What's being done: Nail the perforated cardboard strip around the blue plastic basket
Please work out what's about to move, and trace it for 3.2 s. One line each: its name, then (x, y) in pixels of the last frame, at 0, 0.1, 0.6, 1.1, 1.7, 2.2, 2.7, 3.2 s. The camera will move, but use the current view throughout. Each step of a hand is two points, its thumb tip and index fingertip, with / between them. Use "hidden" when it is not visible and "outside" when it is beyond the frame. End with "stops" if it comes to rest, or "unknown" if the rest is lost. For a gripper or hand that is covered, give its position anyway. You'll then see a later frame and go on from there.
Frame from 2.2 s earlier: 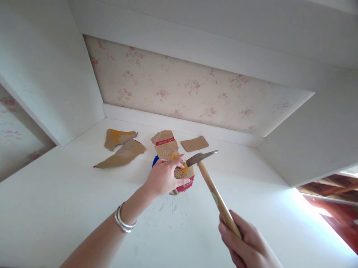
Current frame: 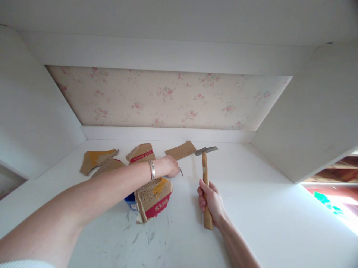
thin metal nail: hidden hidden hidden hidden (178, 172) (178, 171) (164, 181) hidden
left hand: (176, 177)/(176, 173) (176, 177)/(177, 172) (177, 177)/(178, 172) (178, 175)/(179, 170) (183, 169)/(180, 171) (188, 165)/(186, 171) (164, 174)/(164, 172) (158, 186)/(160, 185)

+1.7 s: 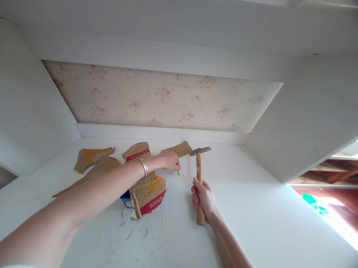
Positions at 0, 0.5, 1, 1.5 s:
thin metal nail: (173, 171) (174, 169) (160, 178) hidden
left hand: (178, 168)/(176, 170) (184, 164)/(181, 170) (159, 171)/(160, 170) (154, 184)/(156, 182)

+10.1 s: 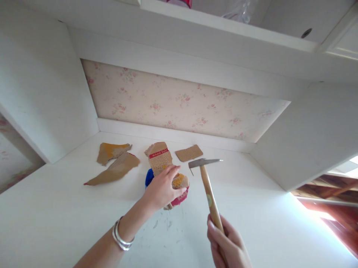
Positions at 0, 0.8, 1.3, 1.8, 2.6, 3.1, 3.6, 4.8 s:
thin metal nail: (191, 171) (191, 171) (191, 171) hidden hidden (172, 169) (173, 172) (172, 182)
left hand: (184, 188)/(182, 168) (197, 171)/(188, 170) unknown

